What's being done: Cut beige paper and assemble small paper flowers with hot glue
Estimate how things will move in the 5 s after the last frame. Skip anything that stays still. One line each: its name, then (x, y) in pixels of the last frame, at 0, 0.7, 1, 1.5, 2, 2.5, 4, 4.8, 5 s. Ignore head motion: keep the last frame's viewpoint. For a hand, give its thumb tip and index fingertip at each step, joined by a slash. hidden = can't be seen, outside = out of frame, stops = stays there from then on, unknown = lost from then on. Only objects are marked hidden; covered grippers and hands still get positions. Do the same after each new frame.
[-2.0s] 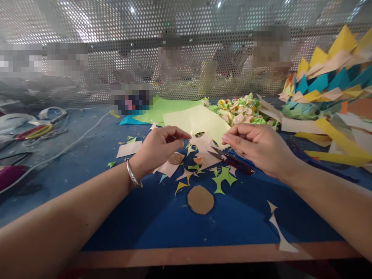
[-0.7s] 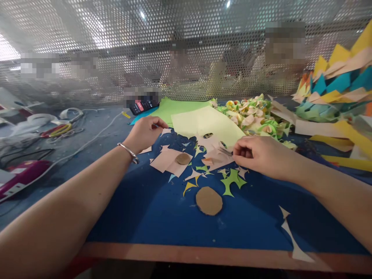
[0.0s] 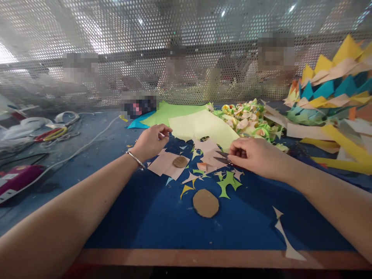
red-handled thread snips: (232, 161) (244, 137) (250, 135) (245, 137) (242, 141) (240, 142) (227, 150) (218, 151) (218, 151)
small brown cardboard disc: (180, 162) (180, 162) (180, 162) (180, 162) (180, 163) (177, 153) hidden hidden hidden
beige paper rectangle: (175, 168) (175, 168) (175, 168) (175, 168) (175, 168) (175, 168) (202, 152) (191, 146) (192, 147)
left hand: (167, 139)/(172, 135) (171, 140)/(173, 141) (171, 160)/(168, 150) (179, 168)/(183, 155) (184, 167)/(179, 159) (181, 156)/(181, 151) (216, 157)/(211, 155) (206, 150)/(207, 150) (208, 150)/(209, 152)
right hand: (229, 157)/(234, 161) (243, 128)/(246, 133) (247, 123)/(252, 128) (240, 129)/(245, 133) (236, 134)/(242, 138) (234, 136)/(240, 140) (214, 156)/(220, 161) (216, 154)/(225, 164) (216, 154)/(225, 165)

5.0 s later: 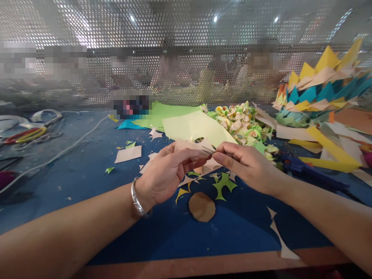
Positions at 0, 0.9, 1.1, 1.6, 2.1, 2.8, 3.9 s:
beige paper rectangle: (189, 149) (190, 149) (191, 149) (191, 149) (192, 150) (195, 153) (199, 158)
left hand: (204, 152)/(206, 154) (206, 152)/(202, 160) (207, 153)/(198, 162) (206, 152)/(195, 162) (206, 153)/(196, 158) (210, 154)/(202, 157) (213, 158)/(206, 158)

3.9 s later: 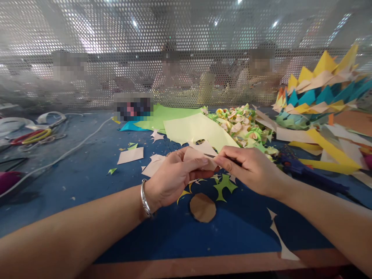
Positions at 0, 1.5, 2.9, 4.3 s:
beige paper rectangle: (200, 159) (207, 163) (211, 167) (215, 169)
left hand: (213, 160)/(207, 160) (207, 157)/(205, 163) (211, 161)/(207, 169) (210, 162)/(207, 168)

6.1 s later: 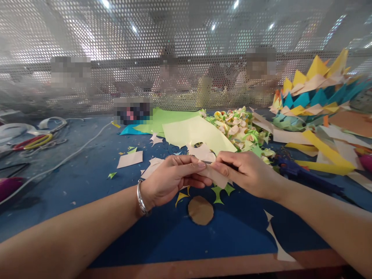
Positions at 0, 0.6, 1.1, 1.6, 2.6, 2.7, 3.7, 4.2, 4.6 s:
red-handled thread snips: (217, 163) (216, 164) (218, 164) (218, 160) (226, 159) (227, 159) (230, 173) stops
beige paper rectangle: (214, 174) (214, 177) (215, 177) (168, 177) (155, 171) stops
thin beige paper strip: hidden hidden hidden (182, 165) (182, 159) (183, 158) (213, 157) (211, 161) (206, 158)
left hand: (206, 164)/(205, 171) (208, 166)/(207, 173) (207, 166)/(208, 174) (187, 160)/(174, 171) (181, 153)/(180, 156) (182, 151)/(180, 154) (208, 152)/(197, 144) (209, 156)/(198, 148) (201, 146)/(189, 141)
right hand: (212, 166)/(223, 176) (212, 166)/(223, 176) (212, 166)/(221, 176) (214, 160)/(226, 171) (214, 161)/(226, 165) (214, 161)/(226, 165) (216, 165)/(214, 155) (216, 169)/(210, 168) (214, 172)/(211, 173)

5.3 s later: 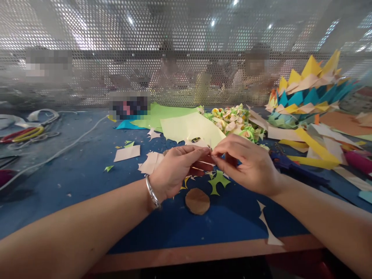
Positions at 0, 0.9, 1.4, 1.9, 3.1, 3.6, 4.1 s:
thin beige paper strip: (207, 159) (209, 155) (210, 153) stops
left hand: (209, 150)/(214, 158) (211, 158)/(215, 165) (210, 155)/(214, 165) (213, 155)/(215, 164) (214, 159)/(213, 169) (218, 164)/(212, 168) (214, 163)/(211, 168)

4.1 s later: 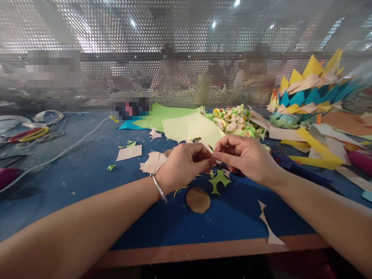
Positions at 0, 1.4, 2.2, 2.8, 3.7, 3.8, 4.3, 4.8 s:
thin beige paper strip: (212, 151) (212, 152) (213, 153) (212, 153) (213, 153) (213, 153) (207, 147) (198, 137)
left hand: (214, 162)/(211, 167) (215, 160)/(213, 163) (213, 160)/(212, 162) (212, 160)/(213, 163) (207, 159)/(211, 161) (212, 159)/(213, 159) (208, 152)/(207, 149) (203, 144)/(198, 141)
right hand: (211, 156)/(217, 157) (211, 159)/(217, 156) (211, 159)/(217, 157) (210, 160)/(218, 157) (212, 157)/(218, 155) (213, 156)/(219, 155) (216, 149)/(220, 150) (218, 146)/(217, 149)

